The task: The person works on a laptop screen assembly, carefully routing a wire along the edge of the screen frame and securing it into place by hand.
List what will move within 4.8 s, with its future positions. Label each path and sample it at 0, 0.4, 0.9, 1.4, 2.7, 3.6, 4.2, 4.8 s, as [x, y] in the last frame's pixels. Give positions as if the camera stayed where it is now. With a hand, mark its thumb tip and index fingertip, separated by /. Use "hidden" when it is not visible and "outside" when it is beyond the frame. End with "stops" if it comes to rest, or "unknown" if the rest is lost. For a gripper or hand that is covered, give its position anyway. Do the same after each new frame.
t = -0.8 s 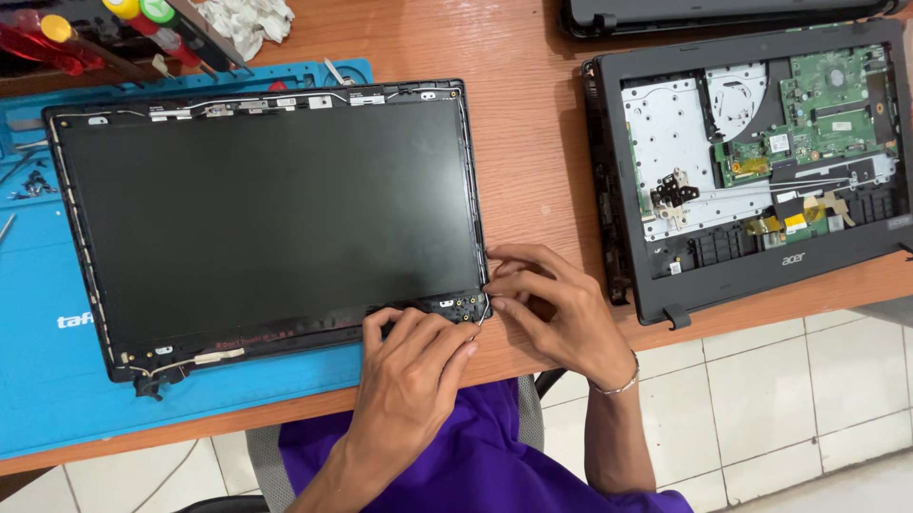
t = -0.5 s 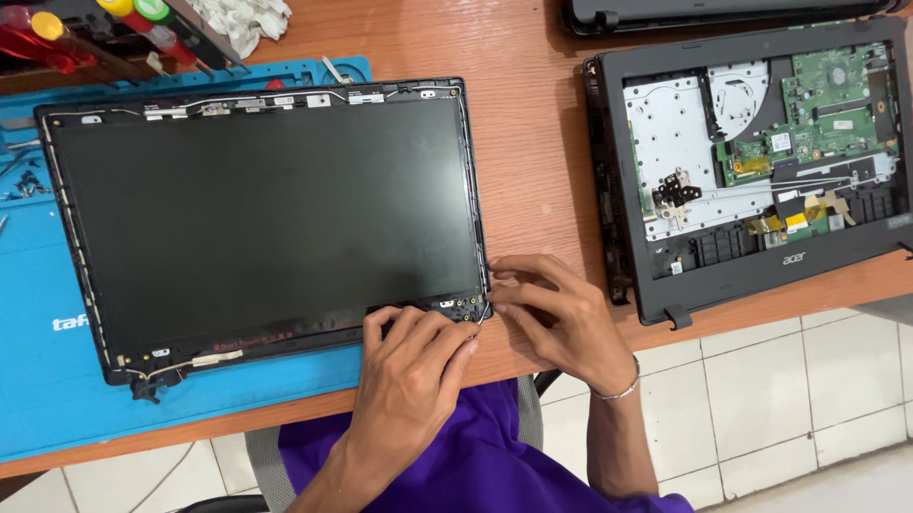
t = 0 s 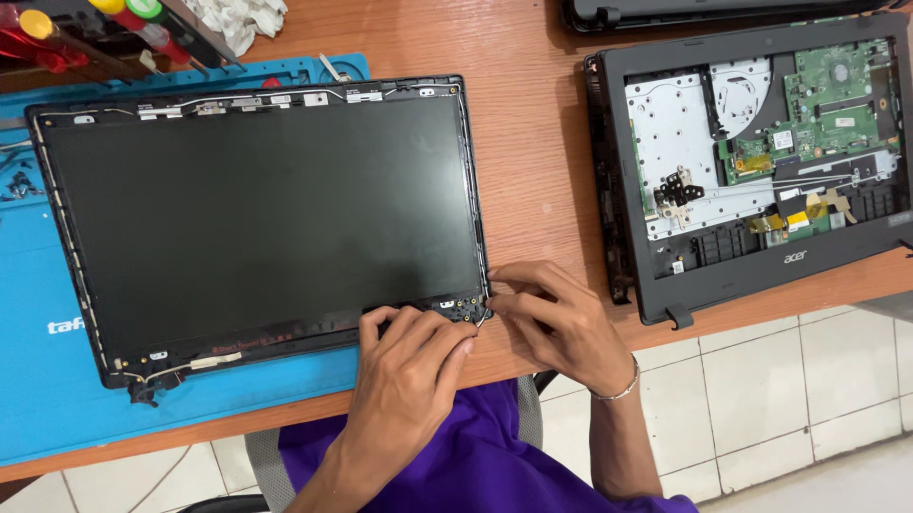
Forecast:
left hand: [470, 342]/[471, 331] [465, 328]/[467, 318] [465, 330]/[471, 317] [451, 343]/[483, 302] [462, 312]/[465, 298] [452, 313]/[464, 306] [456, 309]/[467, 302] [455, 317]/[489, 291]
right hand: [503, 316]/[493, 300] [504, 332]/[493, 314] [500, 335]/[495, 321] [500, 332]/[497, 319] [505, 323]/[495, 308] [511, 339]/[494, 304] [509, 341]/[491, 307] [499, 346]/[488, 319]

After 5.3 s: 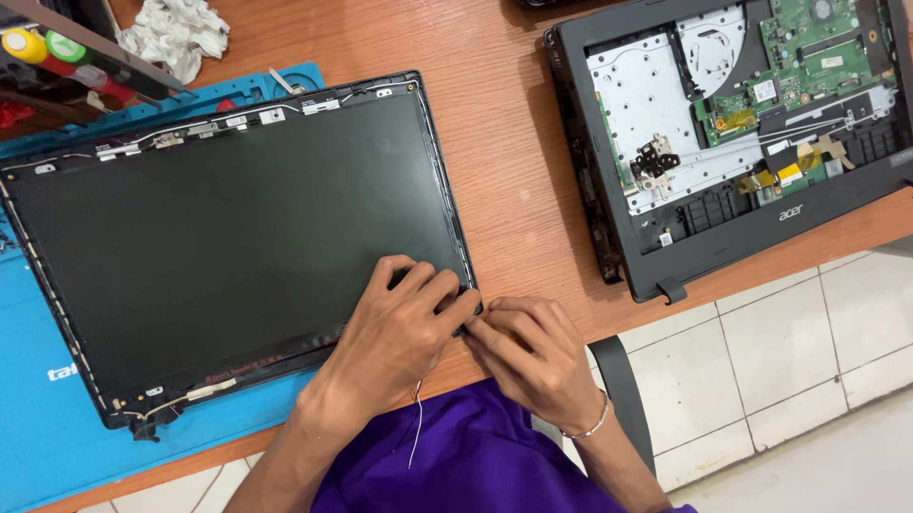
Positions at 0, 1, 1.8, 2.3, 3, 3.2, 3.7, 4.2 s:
right hand: [469, 343]/[471, 323] [487, 336]/[476, 303] [476, 321]/[481, 310] [470, 323]/[476, 308] [482, 319]/[488, 310] stops

